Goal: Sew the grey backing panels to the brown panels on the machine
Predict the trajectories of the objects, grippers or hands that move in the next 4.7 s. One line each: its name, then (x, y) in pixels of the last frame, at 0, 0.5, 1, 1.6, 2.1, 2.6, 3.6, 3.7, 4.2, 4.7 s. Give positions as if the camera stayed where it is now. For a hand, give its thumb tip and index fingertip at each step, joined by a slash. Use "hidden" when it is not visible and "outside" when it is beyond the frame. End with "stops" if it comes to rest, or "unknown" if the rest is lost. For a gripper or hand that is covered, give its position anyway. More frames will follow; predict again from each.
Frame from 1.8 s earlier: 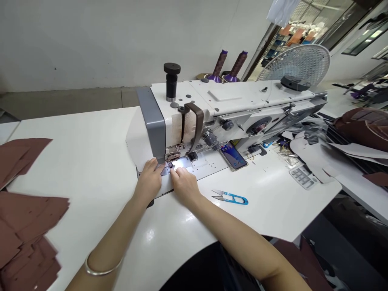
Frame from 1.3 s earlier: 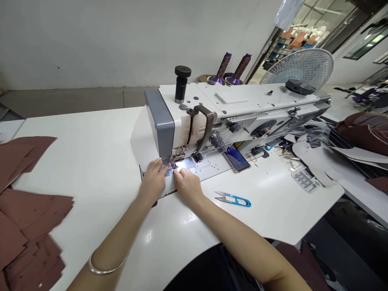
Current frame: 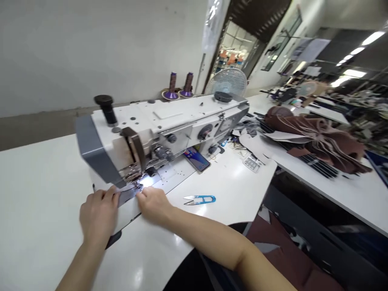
brown panel with grey backing: (112, 191) (118, 190) (104, 181) stops
brown panel with grey backing: hidden hidden hidden hidden outside outside (83, 277) (101, 262) (98, 250) (70, 257)
left hand: (117, 192)/(114, 189) (112, 205)/(119, 194) outside unknown
right hand: (141, 200)/(141, 202) (141, 208)/(141, 208) (140, 210)/(139, 212) (138, 213)/(137, 211) (68, 280)/outside (128, 228)/(117, 232) (112, 263)/(104, 252) (148, 222)/(153, 215) (159, 224)/(159, 221) (150, 208)/(146, 209)

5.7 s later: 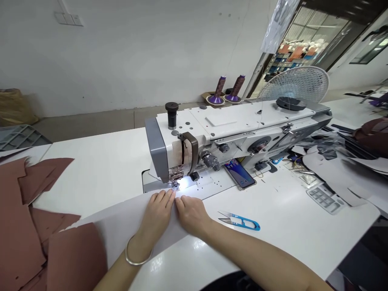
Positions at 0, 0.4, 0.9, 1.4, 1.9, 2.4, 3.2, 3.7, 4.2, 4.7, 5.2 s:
brown panel with grey backing: (118, 230) (120, 228) (119, 227) (119, 227) (123, 222) (127, 216) (126, 217) (126, 218) (125, 218) (127, 206) (129, 190)
left hand: (168, 203)/(175, 194) (168, 204)/(173, 194) (164, 203)/(174, 193) (166, 203)/(175, 194) (166, 199)/(175, 190) (170, 196)/(177, 186) (171, 195)/(177, 188) (171, 198)/(175, 191) (171, 199)/(174, 190) (168, 196)/(171, 189) (169, 197)/(173, 189)
right hand: (181, 205)/(178, 206) (181, 206)/(178, 207) (180, 206)/(177, 207) (181, 207)/(177, 207) (183, 205)/(177, 199) (184, 201)/(180, 198) (183, 199)/(179, 196) (181, 198)/(178, 198) (179, 196)/(178, 197) (181, 194)/(180, 195) (183, 194)/(182, 195)

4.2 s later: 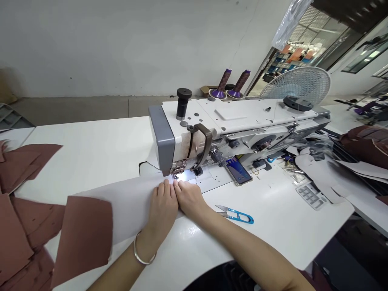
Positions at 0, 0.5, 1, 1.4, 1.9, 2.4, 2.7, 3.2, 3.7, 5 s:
brown panel with grey backing: (121, 210) (123, 199) (126, 181) (131, 172) (134, 164) (135, 157) (136, 153) (137, 151) (104, 182) (114, 178)
left hand: (170, 193)/(173, 184) (167, 189)/(169, 182) (167, 190)/(171, 182) (166, 189)/(172, 183) (166, 189)/(172, 181) (167, 190)/(173, 184) (164, 187)/(171, 180) (164, 185)/(170, 178) (162, 189)/(167, 186) (167, 185)/(173, 184)

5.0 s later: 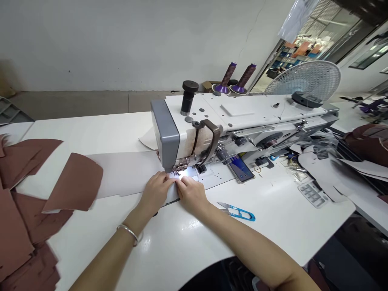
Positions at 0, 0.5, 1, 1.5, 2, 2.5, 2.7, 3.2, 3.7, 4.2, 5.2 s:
brown panel with grey backing: (115, 175) (114, 173) (114, 172) (124, 159) (122, 244) (174, 252) (176, 266) (174, 253) (174, 248) (175, 248) (170, 245)
left hand: (169, 181)/(174, 180) (166, 180)/(173, 177) (166, 179)/(172, 175) (115, 167)/(122, 163) unknown

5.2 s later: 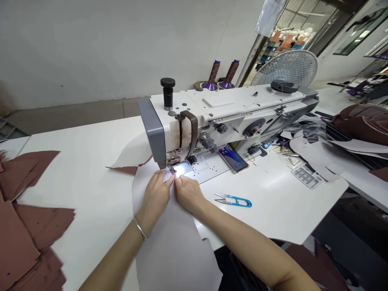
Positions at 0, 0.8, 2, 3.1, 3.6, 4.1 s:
brown panel with grey backing: (171, 238) (171, 229) (170, 217) (165, 200) (162, 192) (160, 185)

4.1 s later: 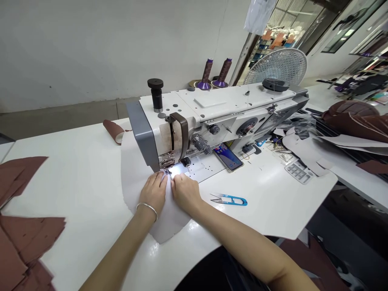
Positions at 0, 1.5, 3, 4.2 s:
brown panel with grey backing: (155, 188) (150, 183) (140, 167) (136, 158)

